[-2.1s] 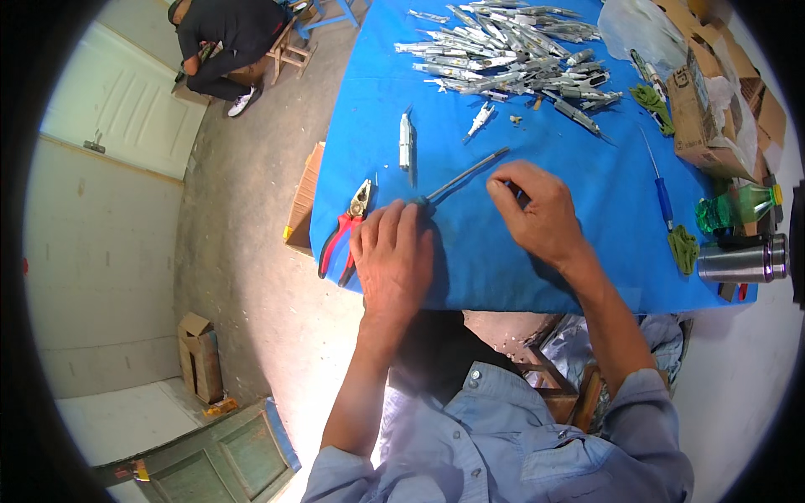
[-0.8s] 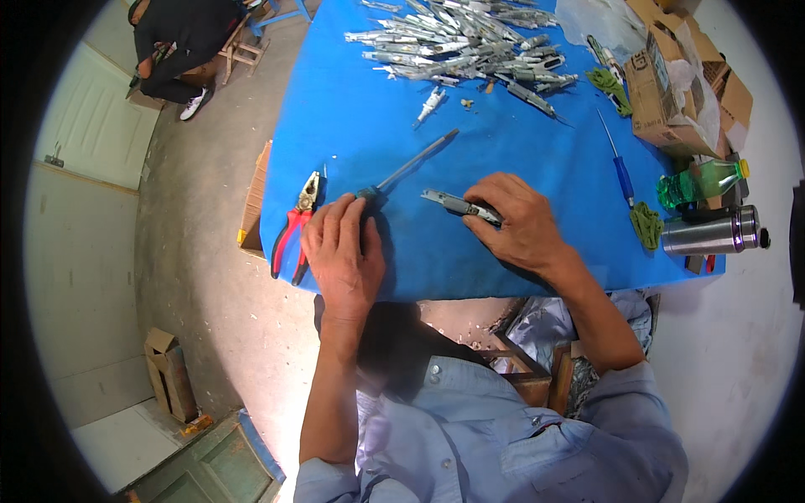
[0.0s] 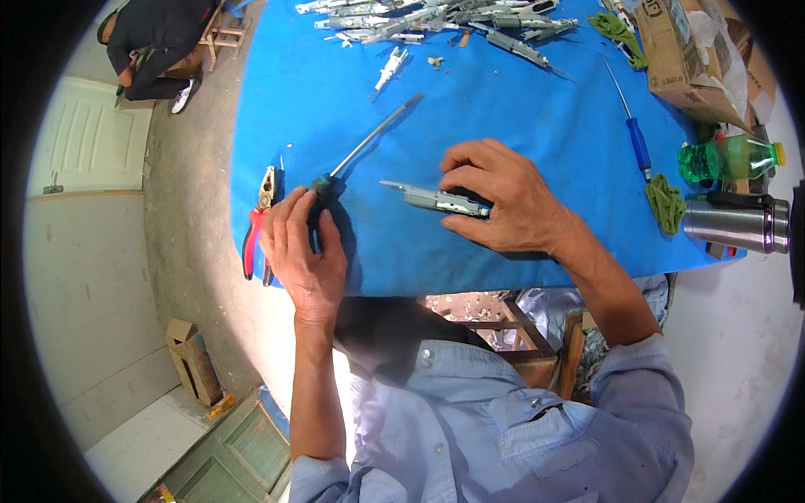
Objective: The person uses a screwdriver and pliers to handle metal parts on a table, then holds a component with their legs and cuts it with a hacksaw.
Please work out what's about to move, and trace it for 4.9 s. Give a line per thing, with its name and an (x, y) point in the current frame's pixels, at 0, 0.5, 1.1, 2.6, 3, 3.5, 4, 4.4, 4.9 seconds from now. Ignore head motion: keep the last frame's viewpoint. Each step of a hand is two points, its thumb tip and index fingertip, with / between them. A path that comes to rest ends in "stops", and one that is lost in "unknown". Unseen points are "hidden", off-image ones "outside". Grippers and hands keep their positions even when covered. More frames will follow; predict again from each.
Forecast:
long silver metal component: (441, 201) (441, 201) (438, 196) (429, 202) (431, 189) (434, 191) (434, 193) (435, 196) (432, 184)
right hand: (455, 221)/(453, 190) (453, 218)/(454, 193) (448, 206)/(450, 190) (453, 205)/(448, 194) (451, 202)/(449, 189) (451, 204)/(457, 180) (451, 203)/(458, 187) (453, 200)/(457, 183) (447, 187)/(452, 172)

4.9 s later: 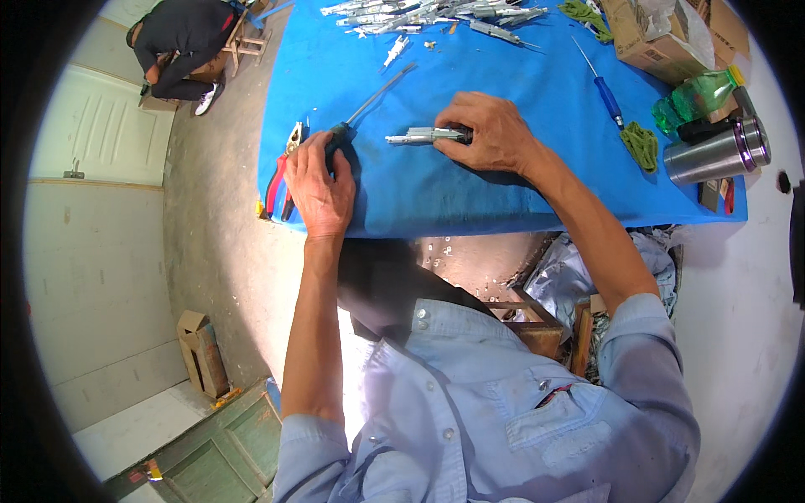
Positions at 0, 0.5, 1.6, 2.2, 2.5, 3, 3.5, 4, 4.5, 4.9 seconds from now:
green-handled flat screwdriver: (360, 111) (360, 111) (360, 111) (360, 111) (360, 111) (360, 111) (360, 111) (364, 103) (340, 150) (358, 249)
long silver metal component: (430, 136) (431, 132) (430, 129) (439, 127) (439, 125) (436, 126) (436, 130) (432, 131) (429, 123) (438, 177)
left hand: (337, 153)/(330, 133) (337, 149)/(332, 127) (334, 150)/(332, 128) (343, 150)/(343, 127) (344, 149)/(341, 128) (342, 150)/(341, 129) (344, 155)/(341, 132) (338, 153)/(331, 129) (324, 201)/(313, 186) (345, 308)/(332, 286)
right hand: (444, 140)/(447, 129) (443, 137)/(446, 126) (439, 133)/(443, 124) (449, 133)/(454, 122) (449, 131)/(454, 120) (447, 133)/(450, 120) (449, 137)/(450, 125) (444, 138)/(445, 129) (441, 131)/(445, 125) (448, 190)/(457, 179)

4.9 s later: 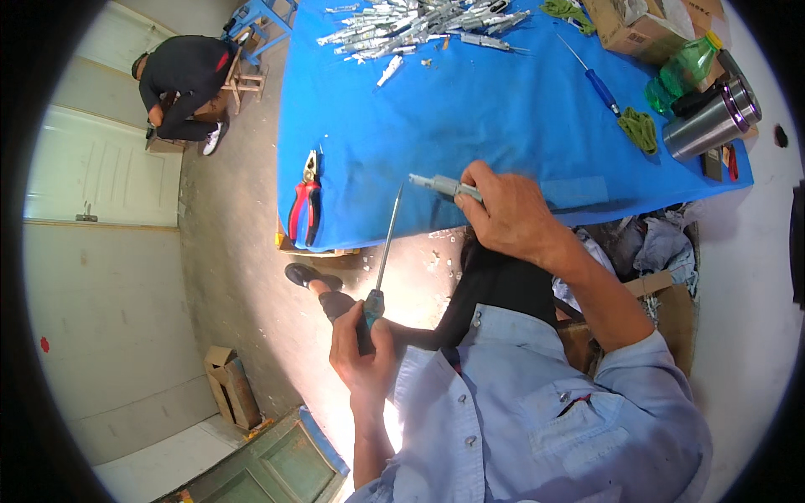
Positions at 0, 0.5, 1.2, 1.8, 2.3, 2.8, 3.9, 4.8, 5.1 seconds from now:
green-handled flat screwdriver: (384, 264) (409, 283) (407, 285) (406, 281) (409, 279) (407, 277) (396, 271) stops
long silver metal component: (452, 187) (467, 214) (468, 219) (471, 219) (471, 218) (467, 219) stops
left hand: (376, 324)/(361, 304) (394, 341)/(377, 321) (385, 340)/(374, 317) (382, 334)/(373, 312) (391, 328)/(381, 304) (388, 328)/(379, 302) (373, 320)/(369, 288) (374, 319)/(369, 297) (377, 325)/(369, 294)
right hand: (463, 199)/(470, 187) (476, 224)/(488, 222) (473, 231)/(483, 231) (475, 235)/(486, 232) (474, 231)/(482, 232) (474, 228)/(473, 247) stops

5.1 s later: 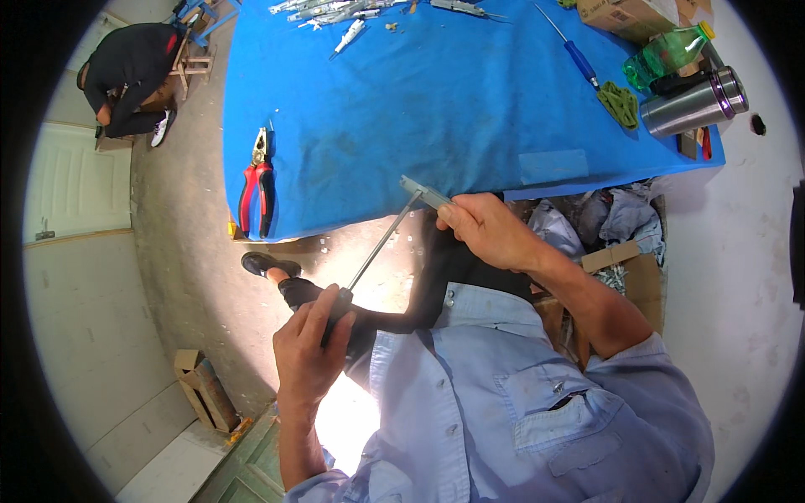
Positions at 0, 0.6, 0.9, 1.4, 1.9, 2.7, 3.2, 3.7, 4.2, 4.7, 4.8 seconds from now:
green-handled flat screwdriver: (365, 267) (363, 264) (359, 266) (355, 255) (361, 242) (359, 264) (359, 266) (354, 264) (367, 224) (378, 246) (365, 248)
left hand: (348, 318)/(336, 286) (345, 308)/(338, 279) (334, 317)/(330, 283) (328, 308)/(322, 270) (332, 292)/(324, 263) (334, 312)/(327, 287) (334, 314)/(331, 284) (330, 314)/(329, 278) (329, 272)/(330, 228) (342, 296)/(346, 257) (338, 297)/(339, 258)
right hand: (443, 209)/(447, 228) (442, 207)/(445, 238) (436, 216)/(449, 231) (434, 219)/(455, 226) (431, 213)/(449, 222) (436, 201)/(441, 234) (436, 205)/(443, 233) (435, 208)/(451, 234) (433, 209)/(449, 228) stops

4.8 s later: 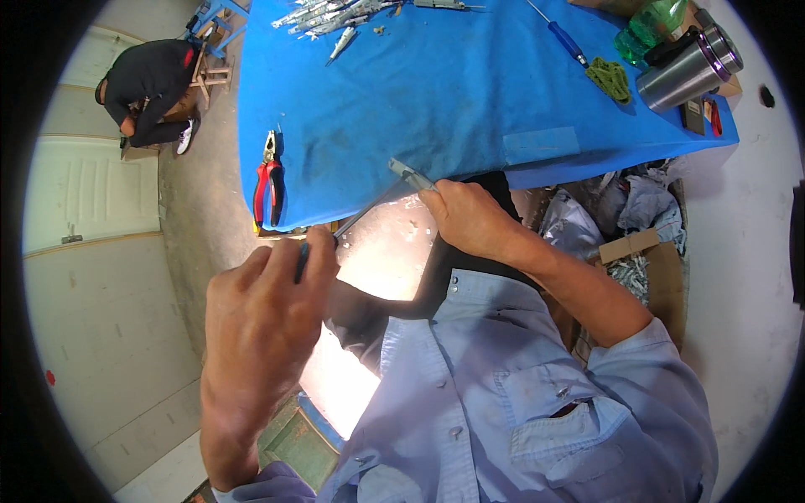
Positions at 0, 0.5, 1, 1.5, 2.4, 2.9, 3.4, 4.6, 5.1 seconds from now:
green-handled flat screwdriver: (345, 228) (352, 252) (358, 260) (366, 262) (365, 265) (365, 265) (357, 265) stops
long silver metal component: (419, 181) (418, 185) (422, 190) (418, 191) (416, 194) stops
left hand: (322, 271)/(320, 235) (335, 299)/(323, 271) (339, 312)/(326, 288) (350, 309)/(341, 278) (353, 313)/(343, 280) (351, 313)/(341, 279) (340, 320)/(333, 279) (348, 321)/(336, 289) (345, 316)/(335, 286)
right hand: (421, 195)/(440, 211) (417, 202)/(425, 220) (413, 203)/(421, 220) (420, 205)/(421, 222) (413, 207)/(419, 225) (414, 211)/(421, 221) (414, 211)/(430, 218) stops

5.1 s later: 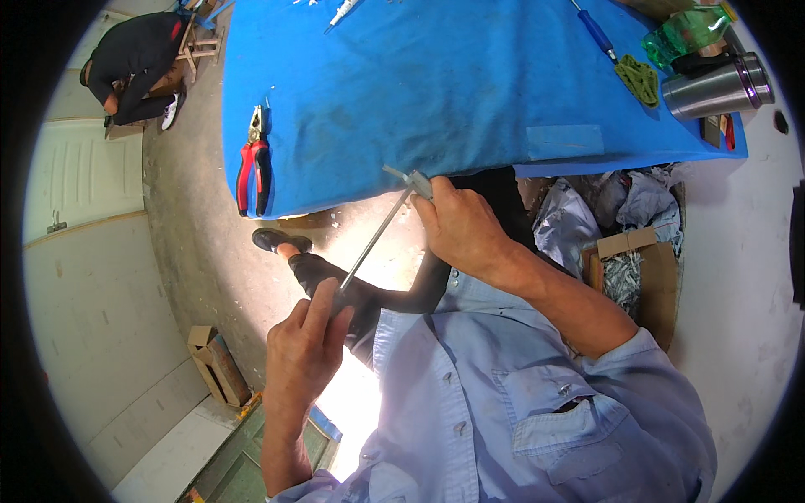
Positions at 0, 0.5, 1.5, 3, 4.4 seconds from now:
left hand: (341, 314)/(330, 282) (346, 308)/(340, 289) (341, 295)/(354, 290) (341, 294)/(349, 291) (343, 293)/(347, 287)

